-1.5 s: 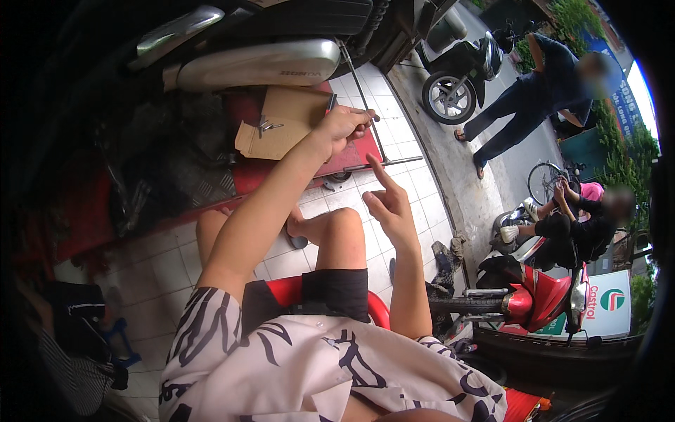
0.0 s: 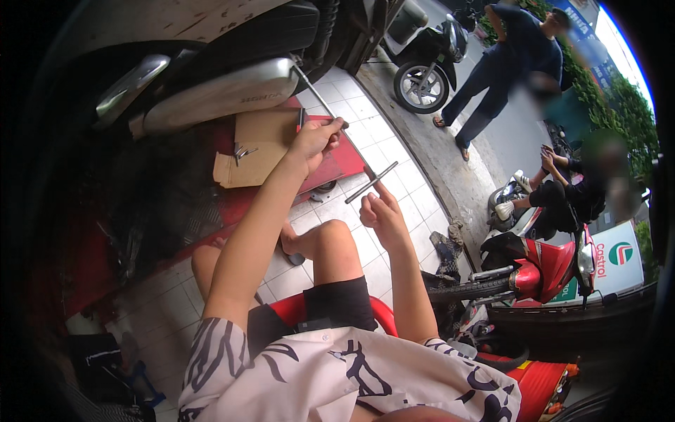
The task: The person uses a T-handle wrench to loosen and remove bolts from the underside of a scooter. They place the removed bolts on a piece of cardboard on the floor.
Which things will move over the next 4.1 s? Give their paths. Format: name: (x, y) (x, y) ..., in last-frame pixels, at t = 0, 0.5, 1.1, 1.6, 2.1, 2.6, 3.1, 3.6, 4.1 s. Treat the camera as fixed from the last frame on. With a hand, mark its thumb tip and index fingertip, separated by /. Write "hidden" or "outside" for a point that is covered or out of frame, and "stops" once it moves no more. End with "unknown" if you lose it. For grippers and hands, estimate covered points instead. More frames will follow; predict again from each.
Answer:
metal T-handle wrench: (341, 126) (329, 164) (320, 144) (320, 117) (323, 113) (329, 109) (330, 113) (322, 118) (328, 119)
left hand: (341, 119)/(345, 128) (338, 168)/(341, 179) (326, 141)/(330, 154) (326, 114)/(331, 125) (332, 110)/(331, 119) (328, 103)/(332, 111) (325, 105)/(328, 114) (326, 110)/(330, 120) (330, 110)/(332, 120)
right hand: (369, 193)/(363, 175) (452, 113)/(437, 97) (342, 113)/(337, 117) (372, 172)/(360, 172) (359, 194)/(356, 159) (344, 191)/(352, 153) (346, 197)/(351, 150) (349, 200)/(342, 178) (379, 174)/(354, 171)

